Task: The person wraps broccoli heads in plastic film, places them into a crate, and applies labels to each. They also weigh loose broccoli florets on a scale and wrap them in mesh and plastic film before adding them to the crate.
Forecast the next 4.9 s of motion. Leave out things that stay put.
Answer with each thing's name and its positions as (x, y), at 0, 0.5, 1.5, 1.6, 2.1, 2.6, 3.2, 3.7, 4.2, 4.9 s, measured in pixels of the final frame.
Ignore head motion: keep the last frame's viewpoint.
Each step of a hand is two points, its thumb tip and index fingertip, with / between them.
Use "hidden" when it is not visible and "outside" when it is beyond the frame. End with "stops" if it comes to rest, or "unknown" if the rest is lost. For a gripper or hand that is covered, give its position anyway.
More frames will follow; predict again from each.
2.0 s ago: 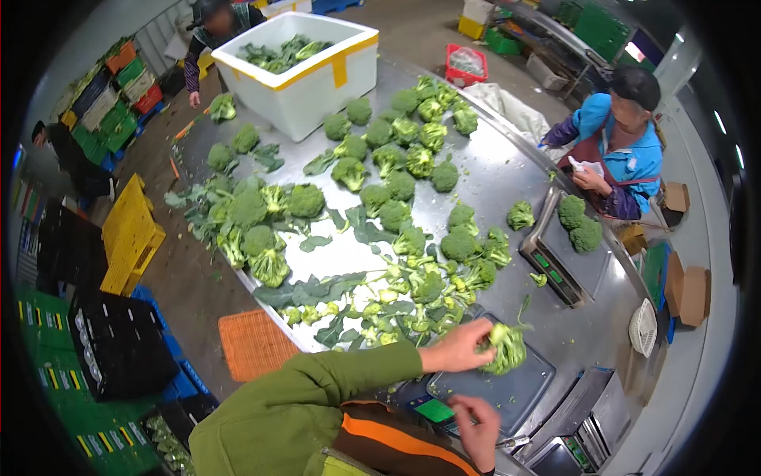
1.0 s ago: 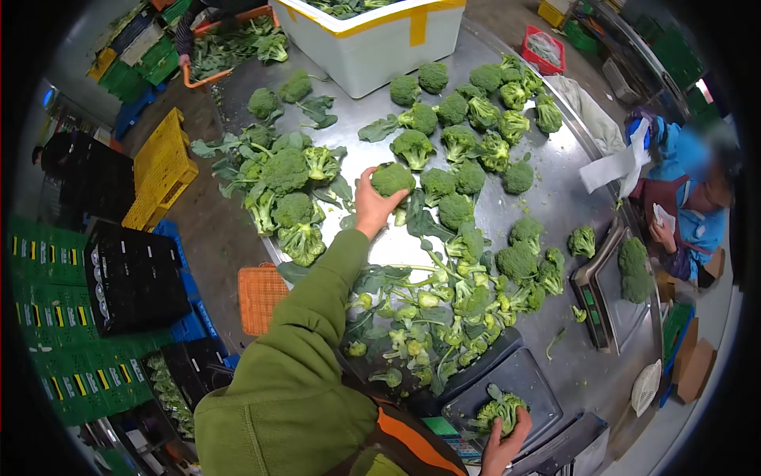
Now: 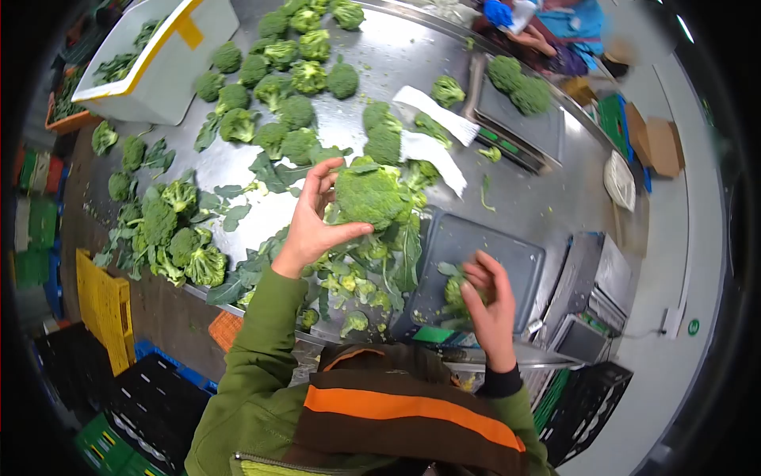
leafy broccoli head: (460, 292) (460, 292) (519, 297) (523, 303) (558, 398) stops
round broccoli head: (371, 196) (432, 290) (478, 297) stops
white foam mesh sleeve: (433, 157) (433, 157) (433, 157) (434, 157) (559, 256) (540, 300) (514, 337) (553, 312) (526, 274) (481, 288)
left hand: (369, 225)/(340, 161) (425, 273)/(421, 255) (413, 151)/(382, 136) (409, 144)/(382, 130) (547, 297)/(546, 287) (540, 353)/(547, 317) (514, 306)/(522, 292) (522, 318)/(515, 327) (519, 312)/(518, 292) (471, 256)/(470, 258)
right hand: (462, 287)/(478, 257) (464, 284)/(437, 277) (508, 329)/(527, 315) (523, 329)/(539, 320) (549, 312)/(556, 288) (546, 347)/(534, 344) (496, 424)/(493, 416) (550, 337)/(569, 329) (529, 299)/(540, 284) (517, 271)/(506, 277)

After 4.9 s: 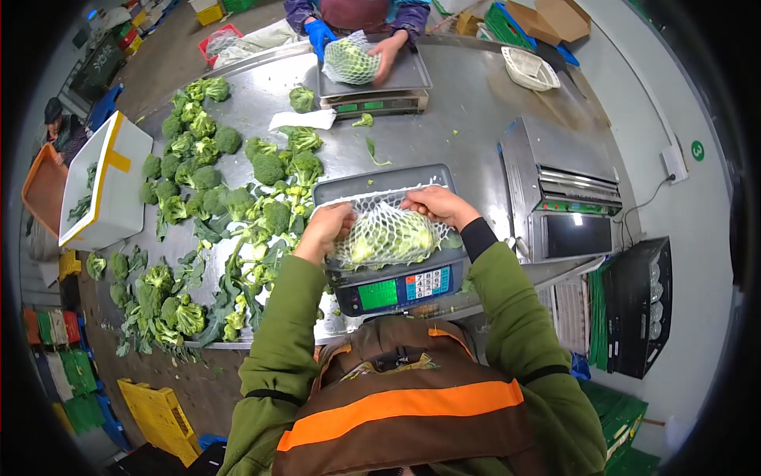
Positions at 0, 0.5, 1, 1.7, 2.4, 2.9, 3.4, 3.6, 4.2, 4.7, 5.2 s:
leafy broccoli head: (408, 237) (418, 250) (565, 244) (634, 165) (636, 155) (636, 155) (636, 155) (636, 155) (636, 155) (636, 155) (621, 132)
round broccoli head: (366, 242) (368, 260) (500, 214) (608, 139) (584, 135) stops
white foam mesh sleeve: (384, 230) (389, 253) (510, 235) (605, 153) (585, 145) stops
clear plastic film sheet: hidden hidden hidden hidden hidden hidden hidden (586, 191) (622, 191) (572, 148) (588, 150)
left hand: (349, 205)/(354, 208) (367, 282)/(356, 249) (488, 205)/(472, 213) (595, 133)/(590, 133) (566, 156)/(557, 153) (578, 180)/(573, 177) (494, 136)/(480, 120) (551, 173)/(542, 175) (600, 181)/(603, 197) (553, 118)/(550, 117) (569, 140)/(589, 131)
right hand: (407, 195)/(404, 207) (426, 249)/(419, 228) (546, 226)/(523, 228) (617, 167)/(610, 166) (617, 174)/(611, 175) (589, 178)/(589, 172) (621, 169)/(620, 156) (614, 190)/(614, 195) (643, 196)/(645, 203) (584, 133)/(584, 136) (595, 149)/(594, 127)

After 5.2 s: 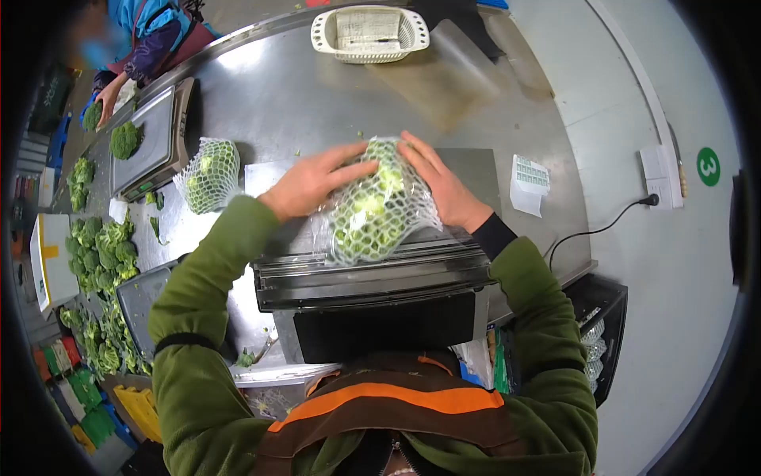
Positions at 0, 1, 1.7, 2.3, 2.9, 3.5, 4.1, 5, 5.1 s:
white foam mesh sleeve: (377, 202) (388, 379) (386, 391) (395, 388) (389, 430) (382, 440) (378, 448) (512, 423) (551, 427)
clear plastic film sheet: (375, 212) (391, 368) (382, 388) (391, 379) (386, 425) (381, 439) (378, 454) (514, 427) (554, 430)
left hand: (335, 192)/(375, 170) (345, 387)/(355, 385) (318, 379)/(322, 396) (389, 392)/(390, 380) (395, 432)/(402, 416) (379, 432)/(383, 412) outside/(380, 455) (500, 437)/(502, 415) (531, 450)/(541, 426)
right hand: (411, 197)/(399, 153) (437, 389)/(408, 399) (451, 379)/(459, 386) (386, 395)/(387, 393) (426, 438)/(426, 406) (373, 419)/(384, 414) (409, 461)/(402, 429) (492, 454)/(529, 426) (538, 448)/(559, 424)

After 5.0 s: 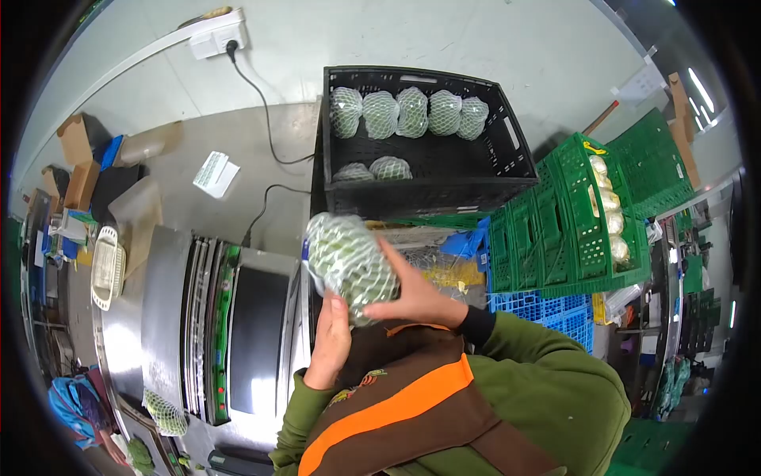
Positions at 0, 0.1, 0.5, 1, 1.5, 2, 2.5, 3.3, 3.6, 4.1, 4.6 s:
white foam mesh sleeve: (351, 267) (389, 202) (443, 152) (430, 168) hidden hidden hidden hidden hidden hidden hidden
mesh-sleeved broccoli bundle: (165, 414) (165, 414) (165, 414) (165, 414) (165, 414) (165, 414) (165, 411) (144, 333) (154, 332) stops
clear plastic film sheet: (351, 267) (389, 202) (443, 152) (430, 168) hidden hidden hidden hidden hidden hidden hidden
clear plastic film sheet: hidden hidden hidden hidden hidden hidden hidden hidden hidden (189, 351) (128, 377)
left hand: (339, 296)/(343, 275) (373, 257)/(366, 226) (410, 169)/(396, 142) (406, 181)/(392, 162) (383, 155)/(370, 141) (180, 427)/(181, 429) (172, 429)/(182, 433) (151, 359)/(159, 354) (158, 367)/(170, 368) (190, 398)/(184, 393) (132, 428)/(137, 430)
right hand: (372, 310)/(380, 236) (408, 231)/(416, 181) (445, 143)/(453, 143) (424, 157)/(433, 170) (422, 150)/(423, 140) (180, 276)/(179, 272) (154, 404)/(141, 390) (127, 322)/(121, 321) (138, 308)/(129, 289) (194, 289)/(188, 288) (117, 290)/(120, 286)

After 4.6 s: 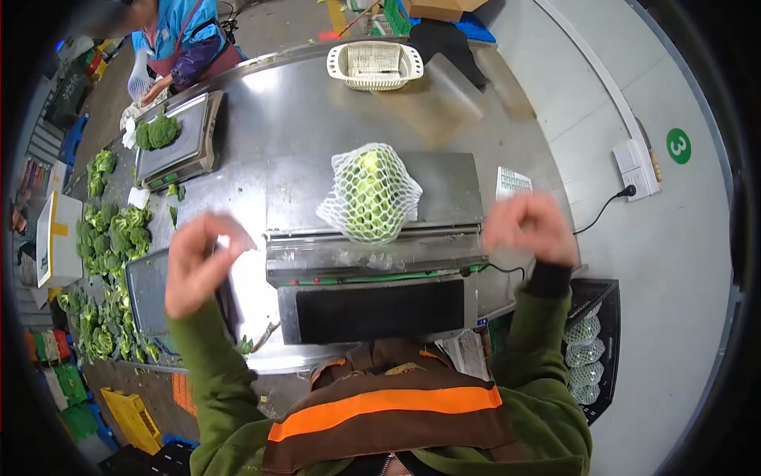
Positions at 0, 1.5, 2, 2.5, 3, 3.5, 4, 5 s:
mesh-sleeved broccoli bundle: (371, 193) (392, 352) (392, 350) (391, 356) (396, 390) (399, 403) (364, 402) (562, 411)
clear plastic film sheet: (369, 251) (394, 327) (389, 334) (391, 336) (394, 375) (394, 384) (364, 404) (565, 411)
left hand: (252, 239)/(249, 242) (347, 346)/(355, 358) (323, 347)/(325, 360) (386, 358)/(389, 349) (389, 356)/(405, 354) (385, 366)/(401, 358) (345, 388)/(370, 371) (559, 393)/(562, 389)
right hand: (494, 225)/(496, 224) (448, 350)/(428, 360) (447, 341)/(452, 348) (393, 358)/(384, 358) (396, 365)/(383, 363) (358, 339)/(373, 326) (383, 396)/(383, 367) (571, 413)/(562, 416)

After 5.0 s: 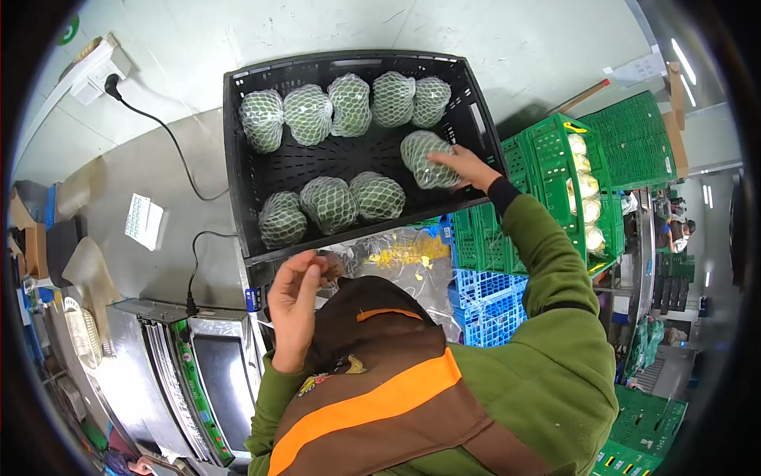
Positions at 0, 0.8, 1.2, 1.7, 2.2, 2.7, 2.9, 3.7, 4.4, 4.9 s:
mesh-sleeved broccoli bundle: outside outside outside outside outside (144, 442) (142, 432) (144, 407) stops
clear plastic film sheet: hidden hidden hidden hidden hidden hidden hidden (184, 428) (128, 444) (148, 419)
left hand: (313, 270)/(314, 254) (203, 439)/(198, 431) (197, 462)/(206, 465) (184, 448)/(194, 453) outside/(170, 474) (152, 436)/(163, 432) (150, 431)/(161, 427) (201, 460)/(196, 458) (134, 470)/(134, 468) (147, 441)/(146, 439)
right hand: (430, 157)/(442, 155) (170, 298)/(167, 288) (147, 455)/(142, 449) (166, 447)/(166, 440) (133, 459)/(130, 452) (126, 411)/(131, 402) (125, 407)/(132, 400) (163, 381)/(156, 381) (89, 403)/(90, 400) (116, 390)/(116, 390)

